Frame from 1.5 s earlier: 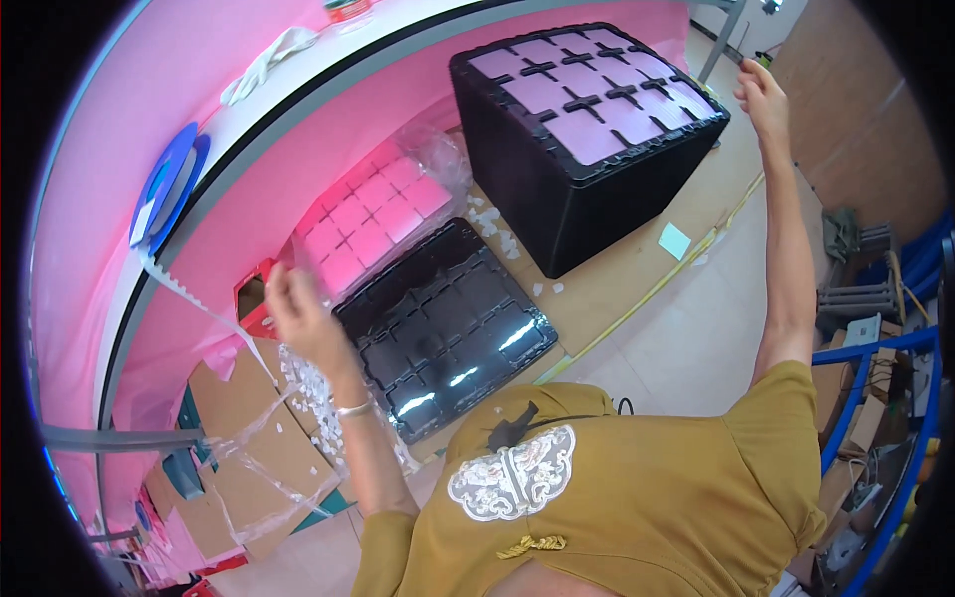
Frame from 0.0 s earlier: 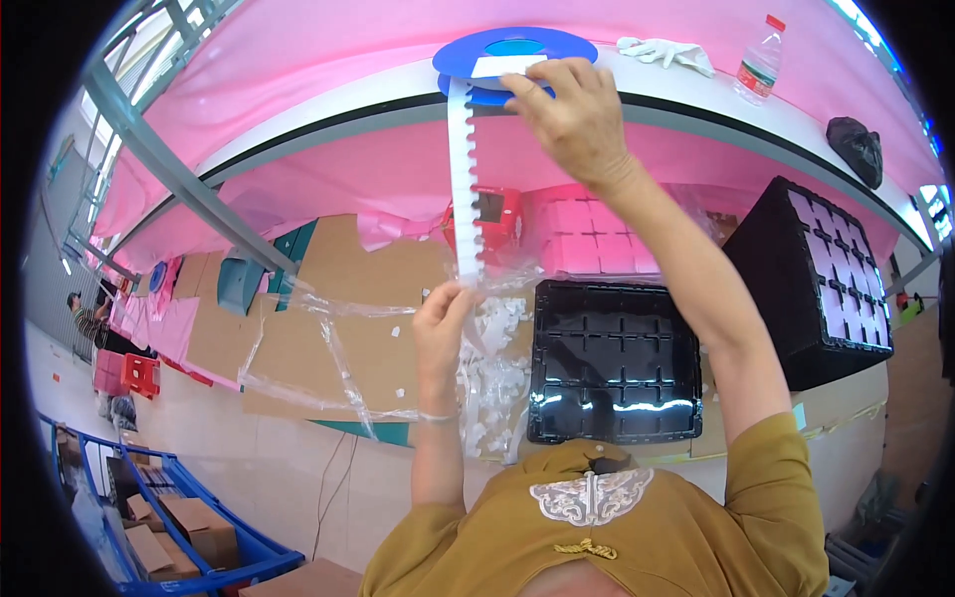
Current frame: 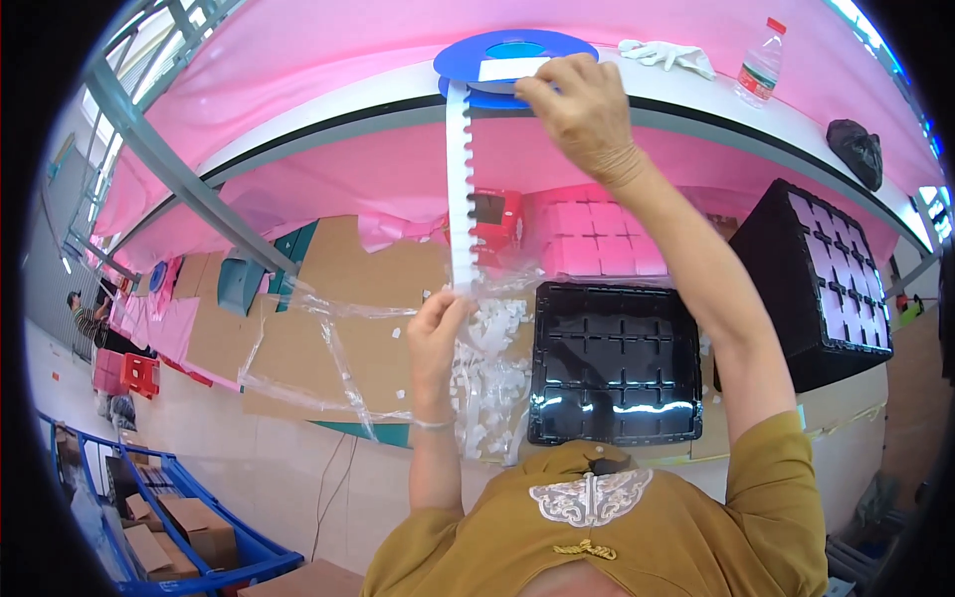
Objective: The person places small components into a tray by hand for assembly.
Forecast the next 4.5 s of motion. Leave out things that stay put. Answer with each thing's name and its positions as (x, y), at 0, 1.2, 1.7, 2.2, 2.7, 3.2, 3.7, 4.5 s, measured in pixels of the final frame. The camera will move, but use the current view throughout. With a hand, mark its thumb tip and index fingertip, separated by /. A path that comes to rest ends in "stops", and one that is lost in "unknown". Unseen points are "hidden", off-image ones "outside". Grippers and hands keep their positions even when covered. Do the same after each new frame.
blue tape reel: (516, 66) hidden hidden hidden hidden hidden (493, 60) (493, 60)
white strip of adhesive tabs: (461, 194) (477, 248) (464, 239) (464, 238) (466, 235) (442, 196) (447, 192) (457, 191)
small white adhesive tab: hidden (490, 330) (581, 292) (563, 315) stops
small white adhesive tab: hidden hidden hidden hidden (477, 305) (611, 305) (668, 318) hidden
left hand: (462, 302)/(466, 296) (496, 345)/(492, 338) (485, 330)/(484, 322) (478, 328)/(482, 320) (485, 330)/(490, 324) (454, 319)/(453, 308) (450, 315)/(453, 310) (466, 325)/(469, 317)
right hand: (532, 94)/(523, 75) (499, 327)/(505, 327) (584, 294)/(585, 297) (566, 314)/(579, 313) (491, 306)/(494, 303) (620, 310)/(619, 311) (670, 319)/(678, 320) (474, 298)/(478, 298)

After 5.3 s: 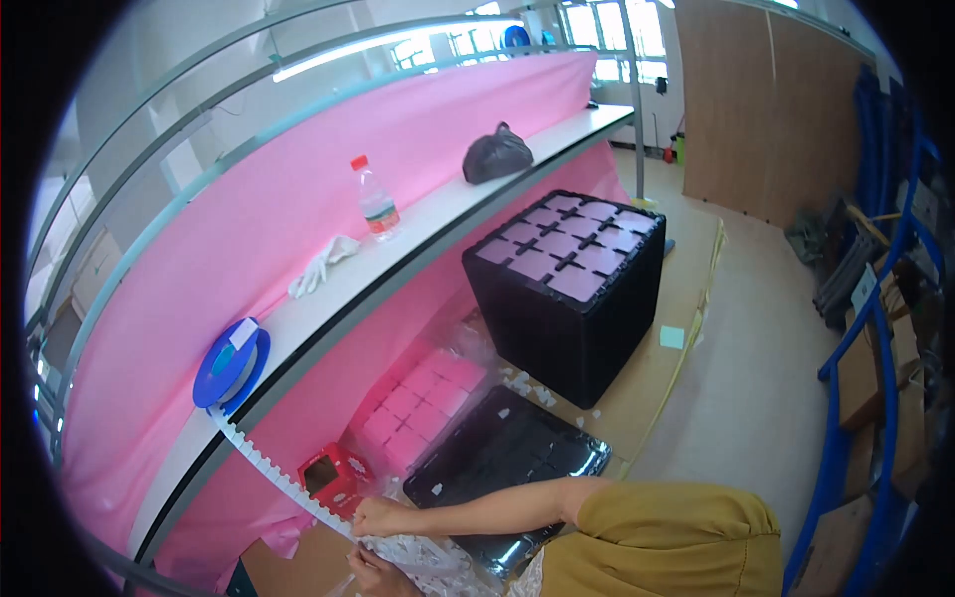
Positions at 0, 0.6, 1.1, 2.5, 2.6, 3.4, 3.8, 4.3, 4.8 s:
white strip of adhesive tabs: (281, 478) (304, 516) (318, 517) (292, 500) stops
right hand: (358, 530)/(368, 531) (510, 530)/(516, 527) (506, 537)/(511, 525) (370, 548)/(344, 547) (372, 552)/(347, 550) (378, 541)/(349, 544) (373, 532)/(346, 536) (370, 524)/(349, 527) (377, 542)/(348, 543)

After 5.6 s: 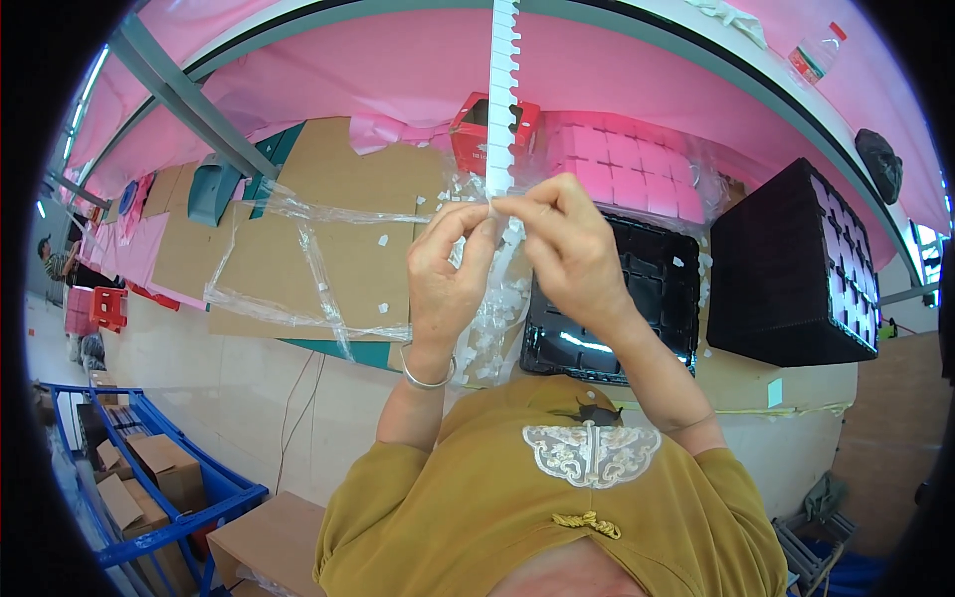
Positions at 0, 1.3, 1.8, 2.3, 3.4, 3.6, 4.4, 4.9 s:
white strip of adhesive tabs: (501, 104) (500, 102) (494, 80) (505, 77) (501, 83) (500, 87) (492, 83) (462, 155)
small clear adhesive piece: hidden hidden hidden hidden hidden hidden (506, 193) (591, 241)
left hand: (491, 227)/(492, 214) (487, 235)/(493, 213) (486, 219)/(489, 204) (493, 214)/(502, 202) (490, 227)/(500, 206) (491, 244)/(497, 212) (494, 224)/(499, 205) (446, 216)/(451, 195)
right hand: (534, 231)/(508, 203) (546, 218)/(521, 188) (533, 231)/(512, 195) (561, 196)/(529, 183) (552, 232)/(535, 188) (536, 254)/(498, 218) (540, 210)/(514, 189) (616, 270)/(593, 252)

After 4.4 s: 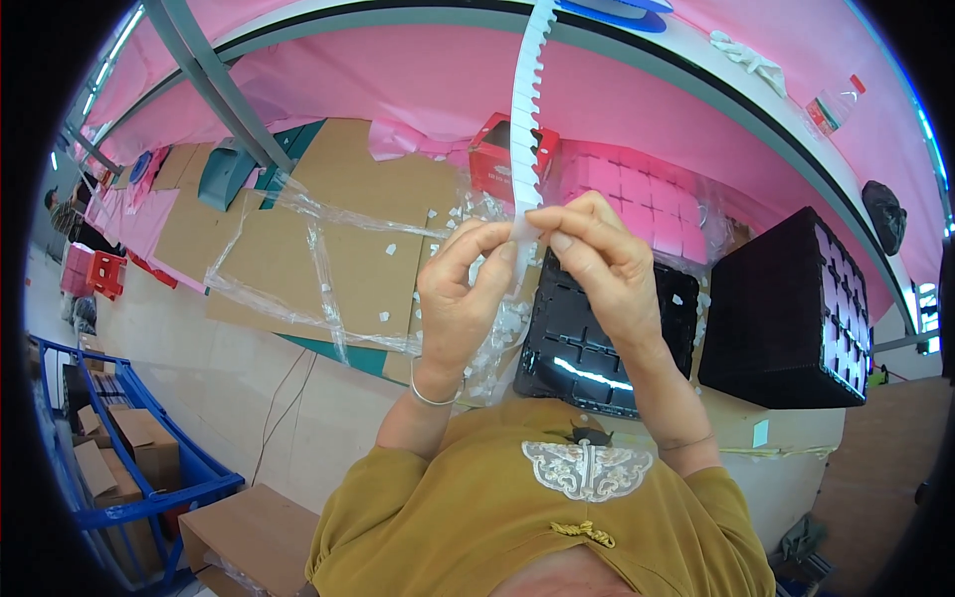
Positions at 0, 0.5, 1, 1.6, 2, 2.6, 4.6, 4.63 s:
white strip of adhesive tabs: (525, 113) (486, 180) (499, 206) (508, 182) (511, 136) (519, 119) (537, 97) (537, 97)
small white adhesive tab: hidden hidden hidden hidden hidden (504, 203) (666, 396) (665, 394)
small clear adhesive piece: (527, 224) (599, 277) (550, 368) hidden hidden hidden (560, 362) (560, 362)
left hand: (510, 252)/(518, 233) (463, 237)/(470, 217) (482, 231)/(488, 212) (486, 237)/(493, 215) (507, 214)/(519, 213) (495, 217)/(493, 208) (658, 398)/(657, 397) (659, 397)/(657, 396)
right hand: (557, 244)/(535, 221) (621, 307)/(601, 287) (567, 385)/(553, 372) (572, 362)/(560, 345) (548, 190)/(530, 194) (516, 200)/(521, 212) (674, 396)/(668, 399) (673, 396)/(667, 398)

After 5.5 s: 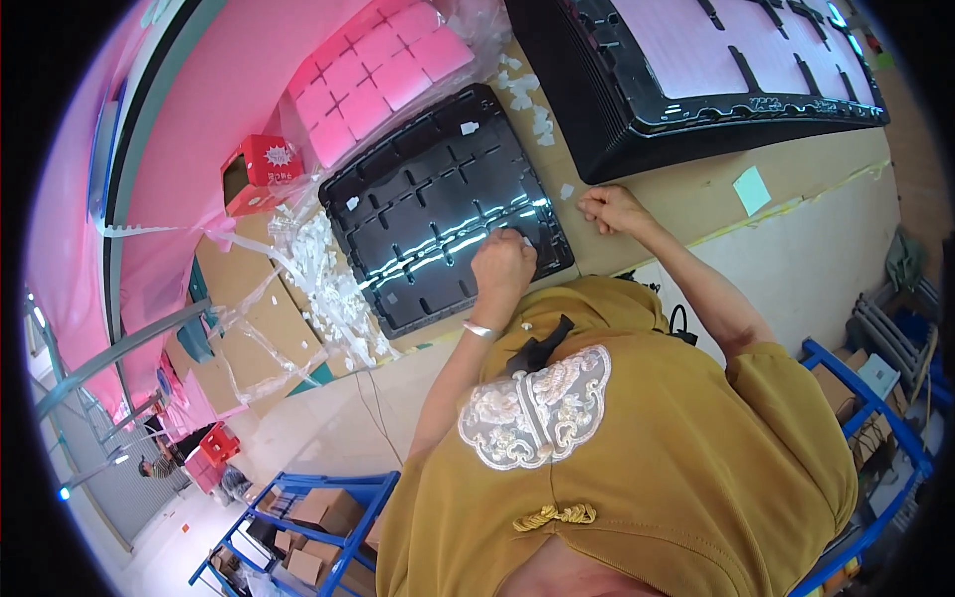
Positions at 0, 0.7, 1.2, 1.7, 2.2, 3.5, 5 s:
left hand: (522, 247)/(516, 248) (480, 133)/(477, 134) (477, 134)/(472, 132) (481, 131)/(472, 132) (344, 192)/(341, 193) (358, 201)/(355, 207) (371, 195)/(365, 196)
right hand: (581, 205)/(581, 212) (584, 206)/(580, 208) (584, 205)/(582, 207) (586, 203)/(584, 207) (584, 204)/(583, 206) (590, 199)/(586, 202) (595, 189)/(601, 188)

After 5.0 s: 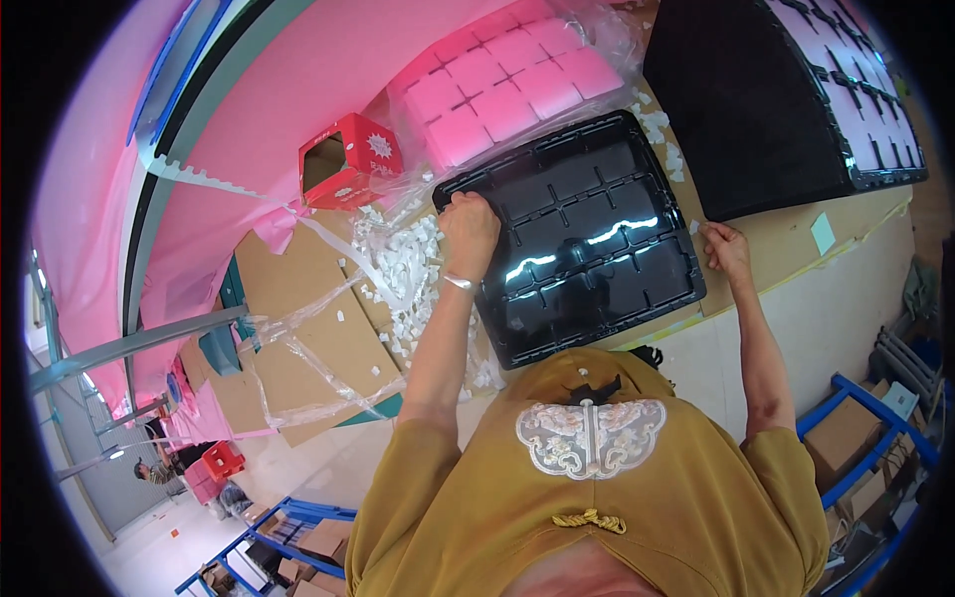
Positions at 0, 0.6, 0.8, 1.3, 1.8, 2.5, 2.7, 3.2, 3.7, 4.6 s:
left hand: (483, 208)/(474, 208) (468, 211)/(462, 214) (475, 213)/(469, 216) (461, 210)/(455, 214) (479, 209)/(470, 208) (458, 214)/(458, 214) (458, 231)/(469, 215) (472, 224)/(476, 210) (479, 211)/(472, 212) (413, 298)/(410, 297)

